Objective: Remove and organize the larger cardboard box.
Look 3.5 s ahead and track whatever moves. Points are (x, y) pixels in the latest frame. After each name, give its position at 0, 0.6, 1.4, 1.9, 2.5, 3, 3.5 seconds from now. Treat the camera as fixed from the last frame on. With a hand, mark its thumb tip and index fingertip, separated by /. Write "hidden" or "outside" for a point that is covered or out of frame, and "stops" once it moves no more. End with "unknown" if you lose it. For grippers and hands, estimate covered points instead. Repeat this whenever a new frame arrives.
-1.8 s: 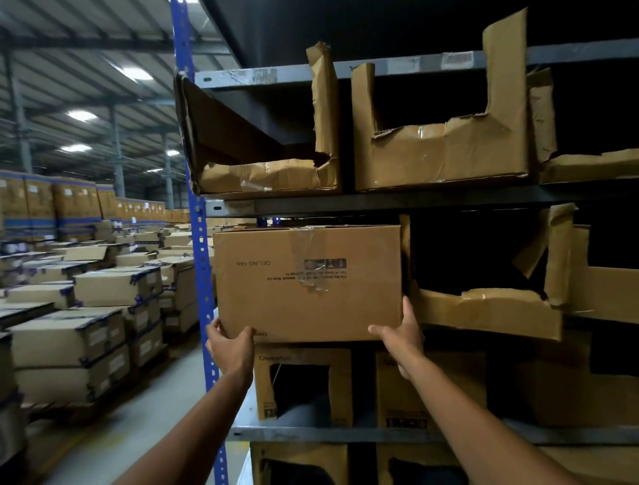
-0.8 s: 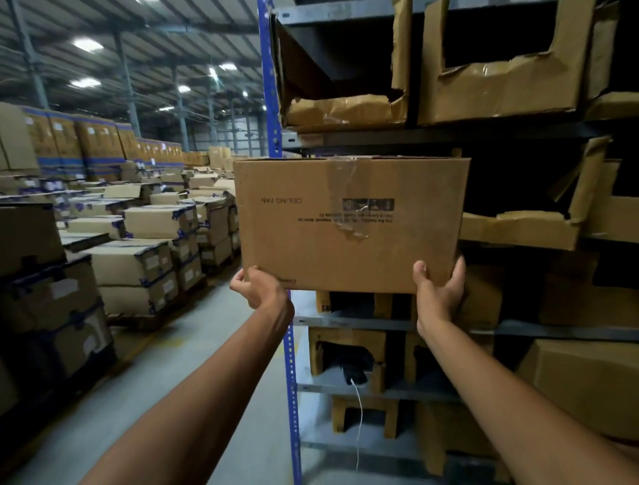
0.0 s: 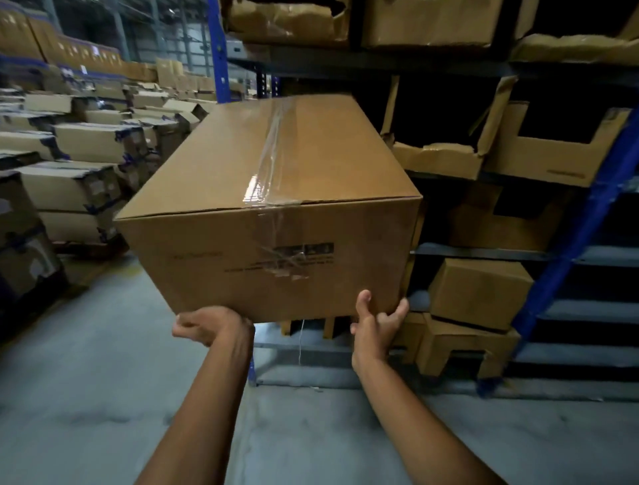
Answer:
large ceiling fan cardboard box: (280, 205) (293, 455) (283, 420) (274, 376) (271, 315) (281, 265) (282, 211)
left hand: (179, 321)/(182, 314) (207, 396)/(198, 407) (273, 377)/(265, 370) (265, 298)/(238, 285) (180, 315)/(185, 293) (190, 226)/(189, 190) (185, 186)/(182, 166)
right hand: (361, 291)/(396, 290) (347, 393)/(371, 397) (337, 395)/(352, 389) (344, 365)/(350, 371) (341, 265)/(346, 269) (366, 253)/(367, 244) (371, 170)/(369, 165)

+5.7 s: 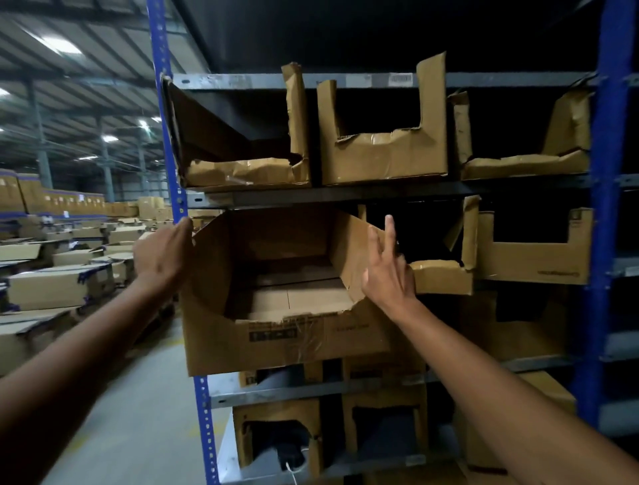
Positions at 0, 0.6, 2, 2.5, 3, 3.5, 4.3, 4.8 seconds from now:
large ceiling fan cardboard box: (288, 295) (281, 281) (273, 266) stops
left hand: (190, 239)/(184, 236) (212, 275)/(208, 260) (337, 327)/(350, 308) (475, 373)/(483, 329) (523, 366)/(527, 334) (525, 340)/(516, 314) (531, 344)/(528, 336) (526, 359)/(537, 335)
right hand: (367, 270)/(377, 221) (354, 258)/(364, 224) (355, 311)/(351, 267) (485, 357)/(484, 323) (532, 365)/(525, 328) (531, 344)/(526, 315) (543, 350)/(539, 338) (540, 342)/(537, 329)

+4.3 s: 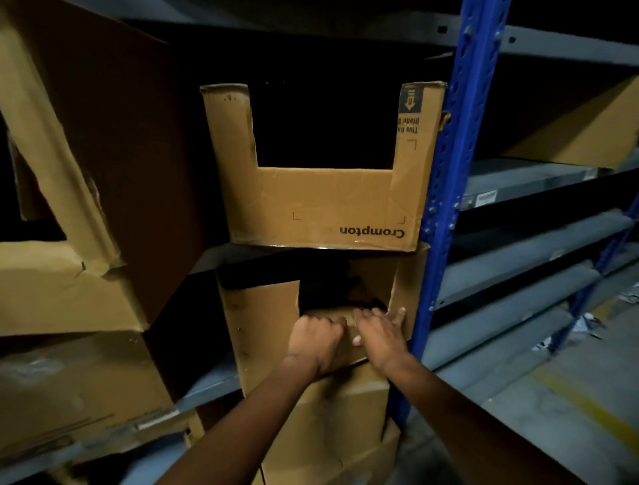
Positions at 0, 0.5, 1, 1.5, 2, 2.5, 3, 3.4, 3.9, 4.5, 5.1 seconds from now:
long Crompton cardboard box: (75, 395) (75, 395) (75, 395) (78, 376) (91, 383) (72, 401) (25, 448) outside outside hidden hidden
plain cardboard box with notch: (319, 315) (333, 310) (291, 328) stops
left hand: (335, 337)/(336, 320) (325, 363)/(346, 321) (175, 392)/(188, 347) outside outside outside outside outside unknown
right hand: (356, 335)/(355, 314) (354, 321)/(355, 298) (257, 340)/(258, 315) (83, 363)/(107, 320) (94, 361)/(116, 326) (71, 380)/(119, 338) (11, 461)/(81, 433) outside unknown

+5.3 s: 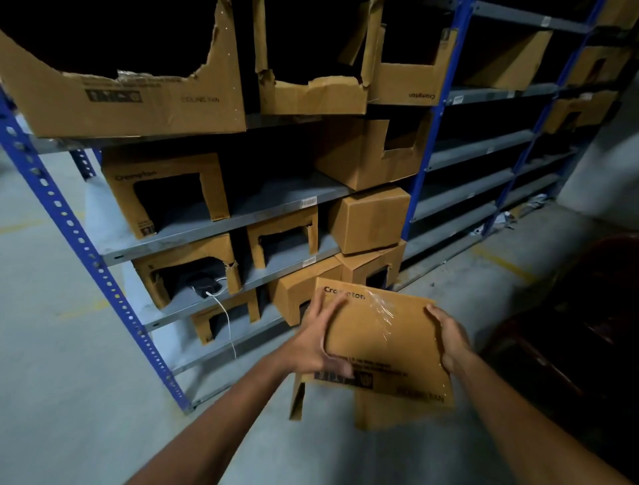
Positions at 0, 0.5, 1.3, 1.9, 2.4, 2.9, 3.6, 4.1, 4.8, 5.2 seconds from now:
long Crompton cardboard box: (377, 350) (379, 347) (376, 317) (391, 265) (379, 262) (363, 271) (335, 246) (331, 248) (300, 221) (287, 205)
left hand: (355, 370)/(345, 292) (326, 355)/(357, 332) (323, 263)/(329, 214) (321, 191)/(306, 130) (314, 283)/(320, 274) (300, 271)/(291, 238) (271, 236)/(279, 237) (263, 229)/(270, 232) (270, 240)/(264, 209) (248, 229)/(249, 215)
right hand: (428, 304)/(423, 319) (416, 296)/(415, 297) (393, 247)/(383, 223) (444, 253)/(438, 222) (434, 228)/(430, 196) (425, 273)/(427, 275) (396, 248)/(386, 241) (384, 226)/(383, 212) (347, 230)/(349, 215) (325, 222)/(332, 224)

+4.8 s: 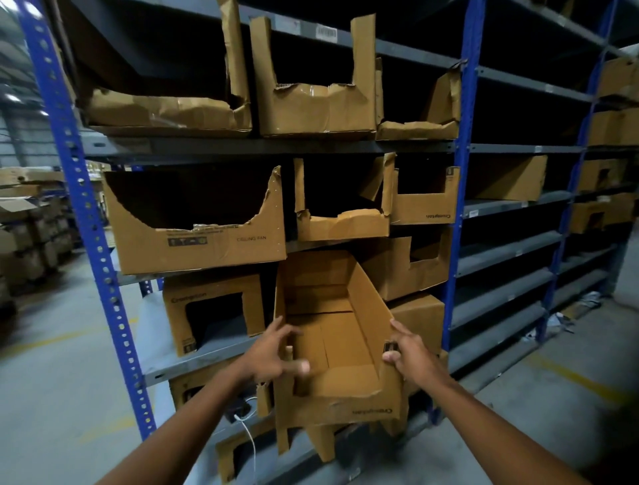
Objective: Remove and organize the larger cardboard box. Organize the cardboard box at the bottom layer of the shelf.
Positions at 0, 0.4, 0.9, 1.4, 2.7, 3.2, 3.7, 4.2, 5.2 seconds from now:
long Crompton cardboard box: (334, 345) (322, 328) (333, 304) (329, 298) stops
stapled Crompton box with cutout: (214, 312) (214, 312) (214, 312) (214, 312) (217, 307) (217, 305) (218, 311) (224, 314) (248, 428)
left hand: (306, 365)/(300, 331) (283, 350)/(285, 335) (306, 313)/(309, 304) (302, 294)/(303, 289) (217, 335)/(217, 289) (219, 306)/(212, 284) (210, 316)/(208, 289) (213, 346)/(212, 315) outside
right hand: (382, 352)/(383, 335) (359, 342)/(366, 344) (364, 313)/(367, 305) (362, 297)/(358, 286) (243, 316)/(235, 289) (229, 302)/(217, 279) (225, 292)/(217, 279) (237, 330)/(225, 302) outside

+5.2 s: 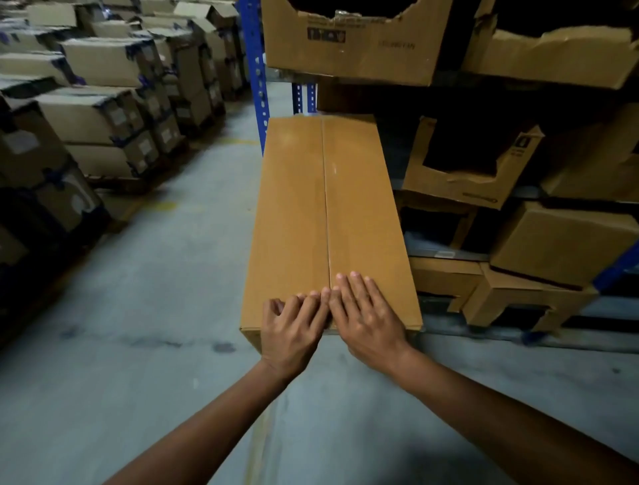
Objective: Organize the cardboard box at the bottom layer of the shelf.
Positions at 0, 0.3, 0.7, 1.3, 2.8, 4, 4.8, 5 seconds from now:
stapled Crompton box with cutout: (327, 230) (310, 294) (310, 415) (319, 412) (318, 366) (308, 222) (301, 186) (286, 173)
left hand: (318, 298)/(320, 289) (293, 313)/(300, 309) (306, 367)/(310, 353) (339, 389)/(338, 364) (314, 379)/(325, 342) (288, 267)/(300, 242) (274, 254)/(282, 224) (262, 237)/(264, 221)
right hand: (341, 306)/(335, 285) (322, 316)/(320, 307) (341, 404)/(334, 376) (350, 382)/(352, 359) (336, 374)/(333, 337) (332, 307)/(335, 268) (325, 281)/(329, 247) (316, 262)/(311, 240)

